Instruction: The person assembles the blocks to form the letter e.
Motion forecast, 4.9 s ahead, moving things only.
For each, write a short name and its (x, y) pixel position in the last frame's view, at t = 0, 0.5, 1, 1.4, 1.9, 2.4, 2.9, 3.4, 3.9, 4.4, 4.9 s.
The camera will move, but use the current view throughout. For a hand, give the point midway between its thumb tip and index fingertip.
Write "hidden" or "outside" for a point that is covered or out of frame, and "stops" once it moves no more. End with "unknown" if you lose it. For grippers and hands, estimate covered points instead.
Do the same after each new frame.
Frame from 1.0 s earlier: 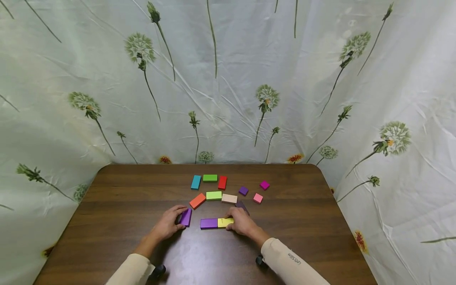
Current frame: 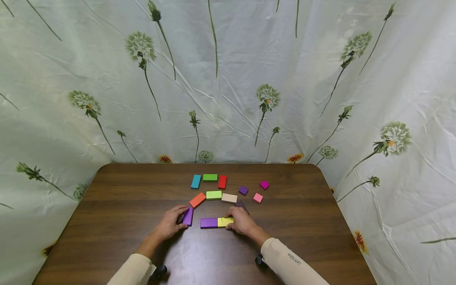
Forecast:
small light pink block: (258, 197) (258, 197) (258, 197) (258, 197) (258, 197) (258, 197) (258, 197) (258, 197) (257, 198) (238, 199) (204, 214)
right hand: (221, 225) (222, 225) (221, 225) (222, 225) (221, 225) (222, 224) (250, 198) (255, 200) (255, 200) (235, 202) (200, 217)

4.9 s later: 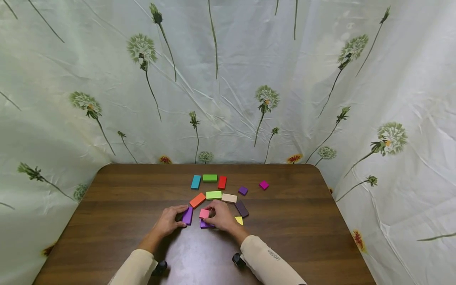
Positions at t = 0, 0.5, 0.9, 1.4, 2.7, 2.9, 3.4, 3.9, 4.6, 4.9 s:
small light pink block: (204, 214) (195, 220) (195, 222) stops
right hand: (201, 217) (191, 224) (191, 226) (192, 226) (221, 225) stops

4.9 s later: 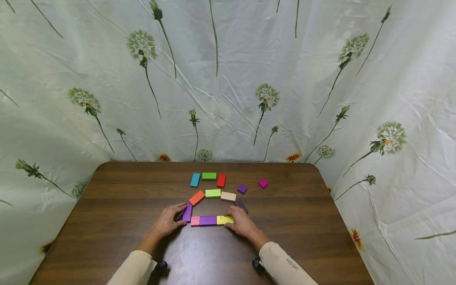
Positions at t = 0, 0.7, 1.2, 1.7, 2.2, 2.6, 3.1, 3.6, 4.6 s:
teal rectangular block: (195, 180) (195, 180) (195, 180) (195, 180) (196, 179) (196, 180) (185, 190) (183, 220) (182, 238)
left hand: (182, 215) (183, 216) (183, 215) (187, 186) (191, 179) (191, 182) (180, 193) (179, 222) (178, 238)

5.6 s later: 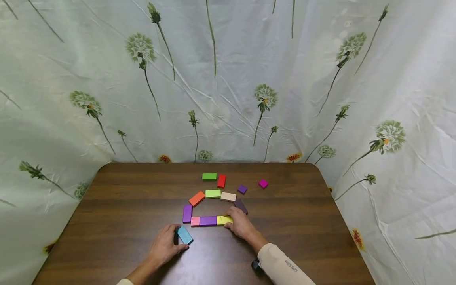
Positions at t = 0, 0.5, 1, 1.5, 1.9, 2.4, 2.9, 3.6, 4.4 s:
left hand: (179, 239) (183, 237) (182, 237) (182, 236) (182, 236) (182, 236) (182, 236) (178, 223) (204, 177)

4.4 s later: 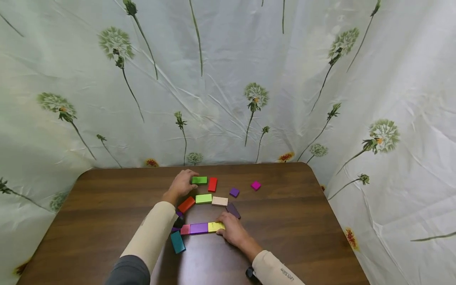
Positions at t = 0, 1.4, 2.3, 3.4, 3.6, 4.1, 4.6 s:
green rectangular block: (199, 180) (194, 209) (195, 254) (192, 255) stops
left hand: (194, 181) (189, 213) (190, 257) (188, 258) stops

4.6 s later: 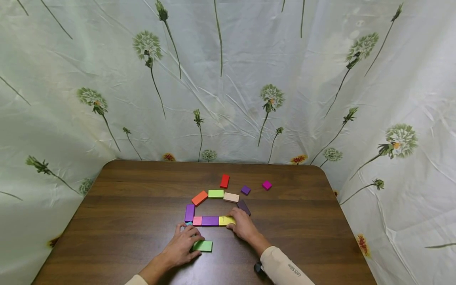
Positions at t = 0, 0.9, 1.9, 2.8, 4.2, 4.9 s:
red rectangular block: (224, 181) (224, 181) (224, 181) (224, 181) (223, 182) (227, 226)
right hand: (223, 223) (223, 223) (223, 223) (223, 223) (222, 182) (223, 228)

